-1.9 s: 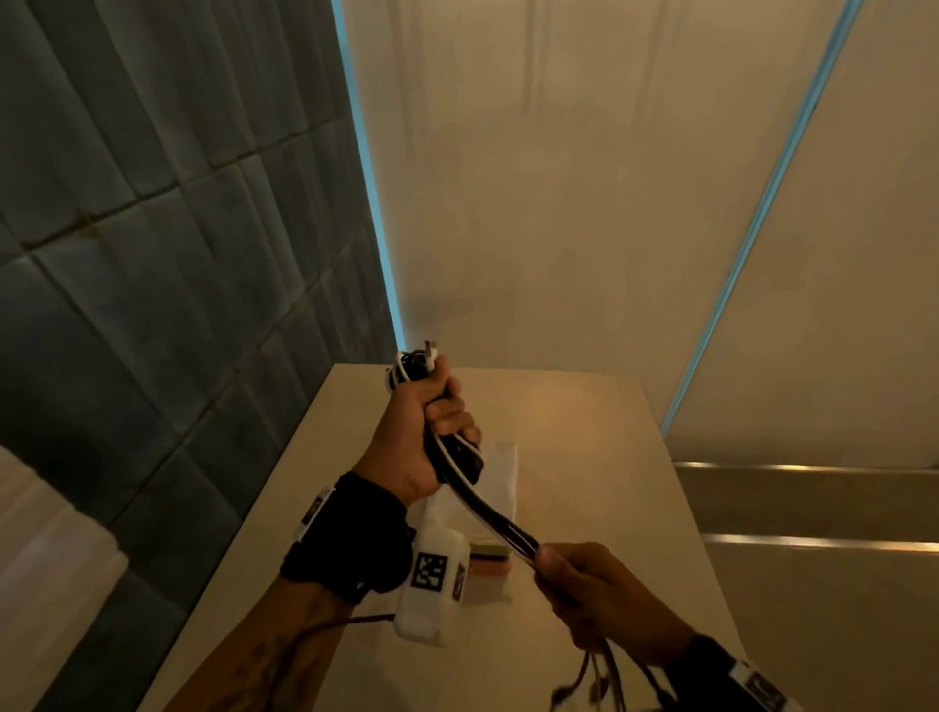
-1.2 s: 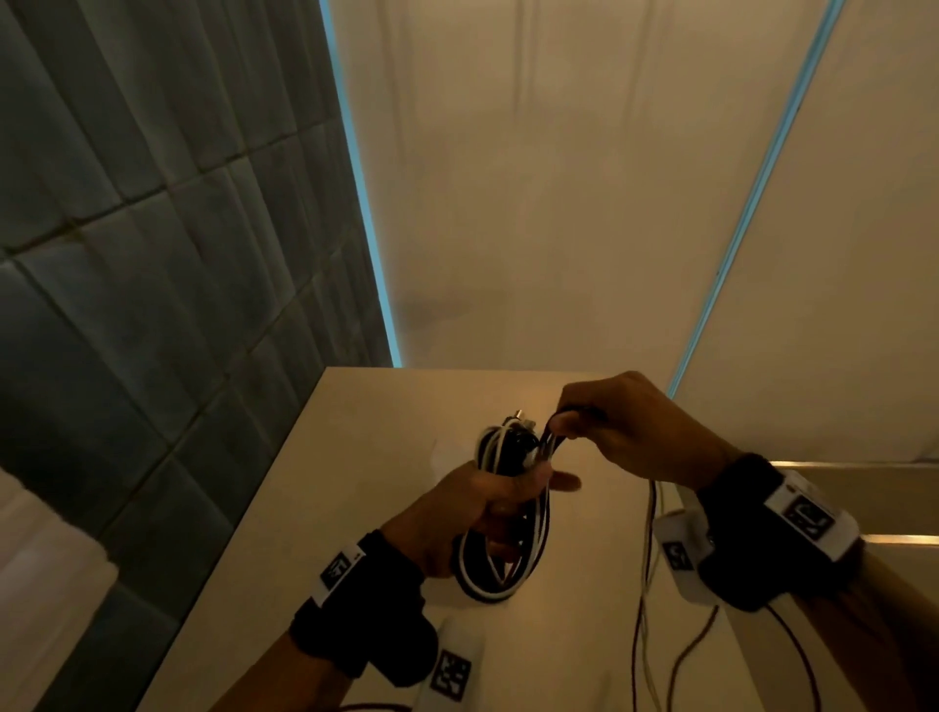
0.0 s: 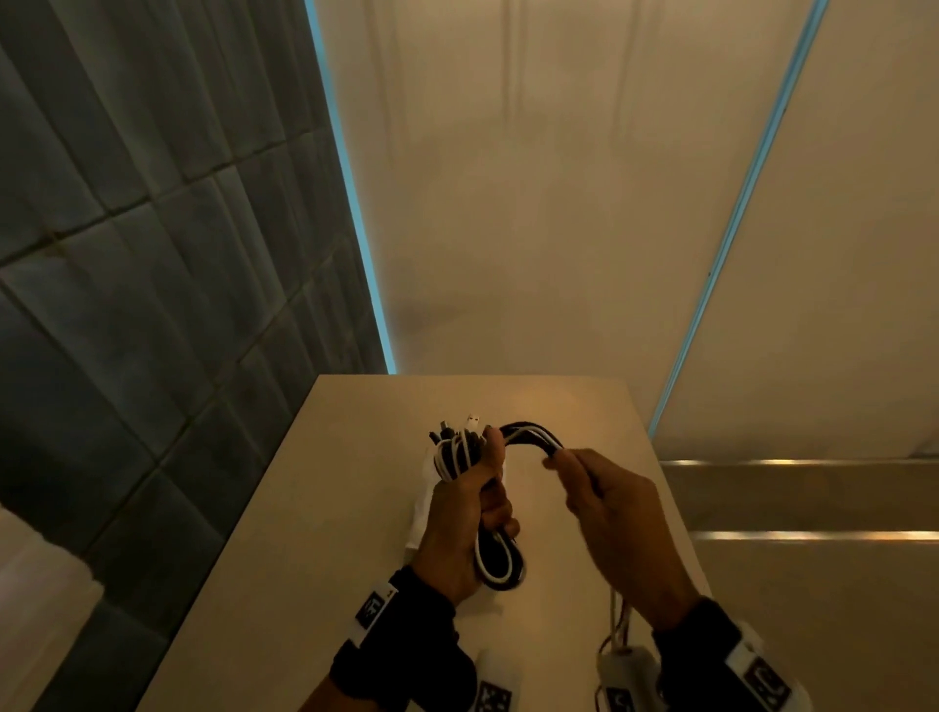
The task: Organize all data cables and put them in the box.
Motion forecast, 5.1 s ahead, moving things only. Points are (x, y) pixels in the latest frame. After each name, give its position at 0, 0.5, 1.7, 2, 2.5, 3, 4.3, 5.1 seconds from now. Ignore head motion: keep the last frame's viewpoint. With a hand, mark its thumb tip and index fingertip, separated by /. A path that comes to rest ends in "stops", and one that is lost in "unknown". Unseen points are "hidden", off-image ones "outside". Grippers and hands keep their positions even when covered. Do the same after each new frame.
bundle of black and white data cables: (478, 504) (462, 460) (437, 462) (482, 503) (490, 492) (458, 497) (445, 426) (456, 498)
left hand: (500, 433)/(495, 481) (479, 414)/(484, 438) (460, 405)/(456, 423) (529, 474)/(519, 486) (528, 457)/(530, 458) (494, 443)/(480, 466) (454, 377)/(462, 386) (504, 462)/(504, 459)
right hand: (562, 459)/(546, 480) (484, 488)/(492, 437) (538, 560)/(561, 591) (558, 461)/(572, 489) (510, 423)/(521, 425) (566, 418)/(565, 466) (504, 498)/(485, 526) (551, 439)/(578, 465)

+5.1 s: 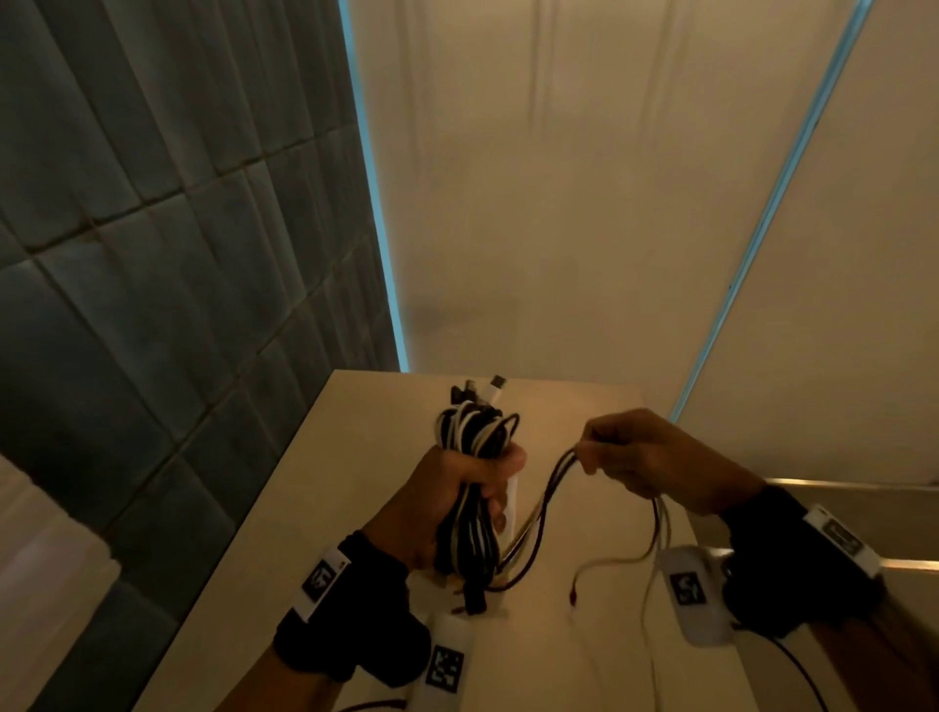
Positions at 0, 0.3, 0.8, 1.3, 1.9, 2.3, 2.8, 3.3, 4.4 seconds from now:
bundle of black and white data cables: (472, 499) (487, 509) (486, 514) (495, 503) (485, 476) (433, 433) (494, 506) (490, 532) (484, 501)
left hand: (522, 466)/(522, 463) (534, 487)/(543, 476) (528, 477)/(518, 489) (525, 443)/(526, 463) (513, 436)/(507, 439) (450, 389)/(438, 406) (535, 483)/(538, 479) (543, 507)/(550, 508) (527, 455)/(526, 460)
right hand: (569, 446)/(596, 473) (523, 423)/(533, 433) (538, 427)/(549, 447) (577, 443)/(566, 444) (512, 452)/(512, 448) (513, 537)/(497, 560) (548, 449)/(554, 481) (535, 455)/(548, 450) (501, 504)/(483, 500)

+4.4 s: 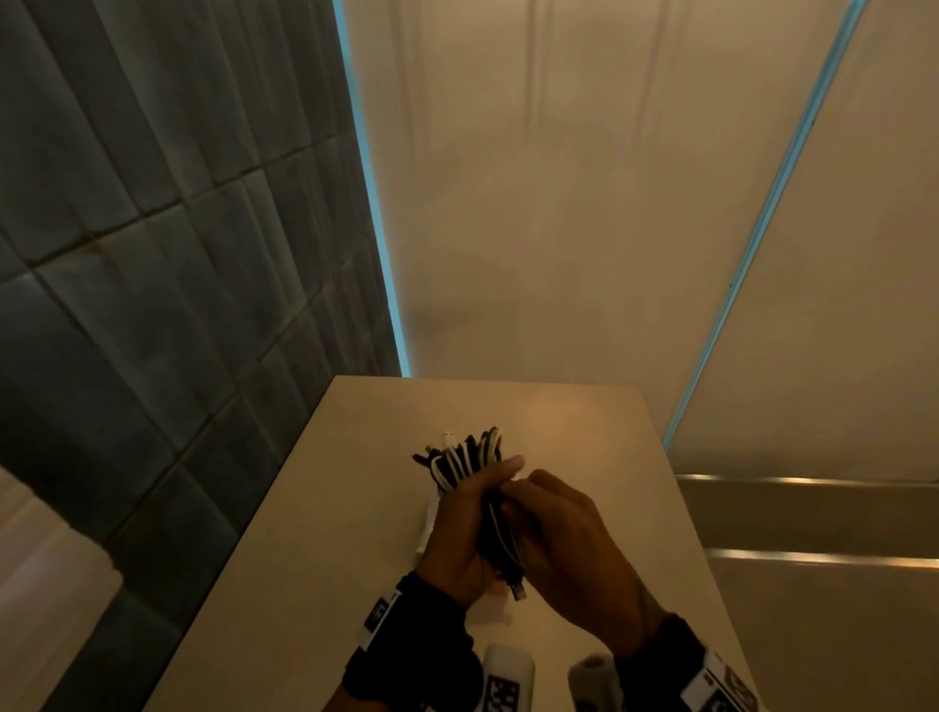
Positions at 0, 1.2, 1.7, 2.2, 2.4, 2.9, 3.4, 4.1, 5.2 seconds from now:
bundle of black and white data cables: (484, 508) (494, 528) (502, 533) (463, 563) (399, 597) (353, 648) (375, 635) (459, 682) (459, 631)
small reddish box drawer: (477, 582) (477, 582) (477, 582) (477, 582) (477, 582) (463, 582) (461, 614) (433, 615) (433, 615)
left hand: (527, 461)/(526, 466) (531, 511)/(540, 494) (535, 535)/(530, 491) (487, 574)/(498, 550) (421, 608)/(413, 596) (371, 664)/(370, 635) (384, 659)/(381, 647) (425, 693)/(465, 658) (426, 646)/(408, 623)
right hand: (501, 511)/(483, 507) (515, 507)/(533, 486) (480, 505)/(483, 438) (437, 529)/(450, 495) (484, 565)/(479, 576) (463, 598)/(462, 594) (450, 681)/(445, 690) (462, 566)/(423, 599) (438, 654)/(433, 654)

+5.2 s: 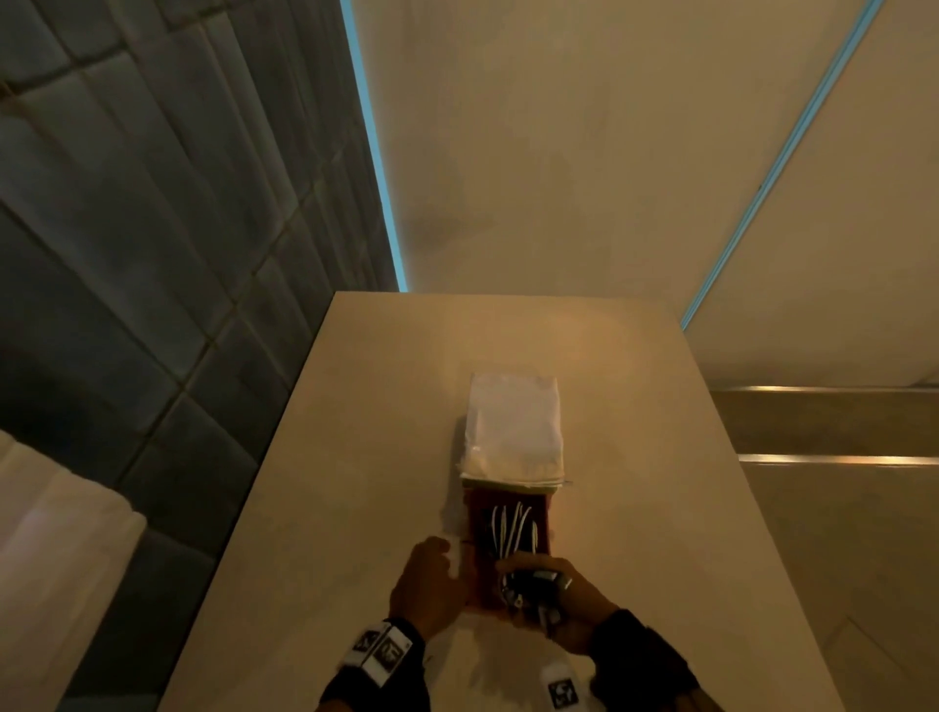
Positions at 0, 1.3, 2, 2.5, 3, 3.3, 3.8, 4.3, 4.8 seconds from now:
bundle of black and white data cables: (519, 555) (499, 544) (506, 547) stops
left hand: (474, 565)/(451, 543) (474, 592)/(480, 573) (489, 574)/(487, 557) (498, 583)/(482, 567) (489, 599)/(495, 574) (484, 586)/(487, 586) (517, 600)/(497, 592) (511, 586)/(493, 589) (494, 590)/(477, 545)
right hand: (501, 579)/(493, 577) (494, 529)/(515, 520) (519, 526)/(539, 526) (527, 590)/(541, 581) (534, 577)/(550, 585) (538, 576)/(546, 591) (531, 573)/(538, 562) (527, 572)/(535, 577) (540, 557)/(536, 558)

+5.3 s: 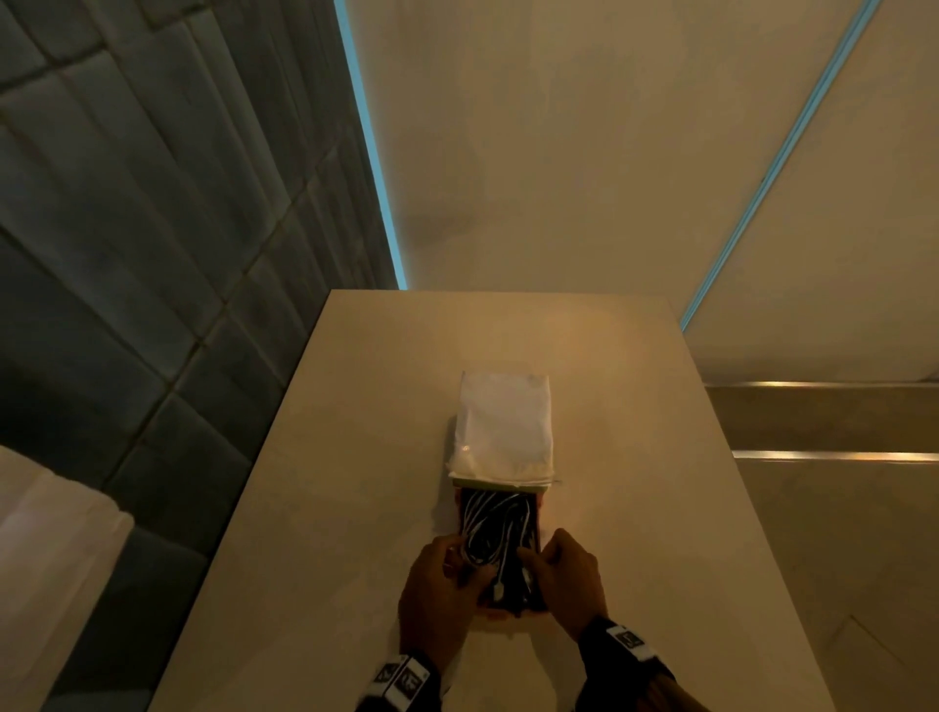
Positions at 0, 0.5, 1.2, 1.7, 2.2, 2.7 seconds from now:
bundle of black and white data cables: (499, 546) (498, 545) (500, 545) (497, 544) (500, 521) (500, 513)
small reddish box drawer: (499, 553) (499, 553) (499, 553) (499, 551) (502, 532) (502, 526)
left hand: (497, 573)/(471, 545) (512, 587)/(466, 547) (504, 564)/(480, 578) (476, 553)/(461, 547) (476, 515)/(462, 517) (495, 533)/(475, 511)
right hand: (523, 550)/(549, 567) (520, 558)/(545, 579) (524, 538)/(537, 573) (507, 522)/(533, 558) (512, 524)/(523, 524) (511, 527)/(534, 524)

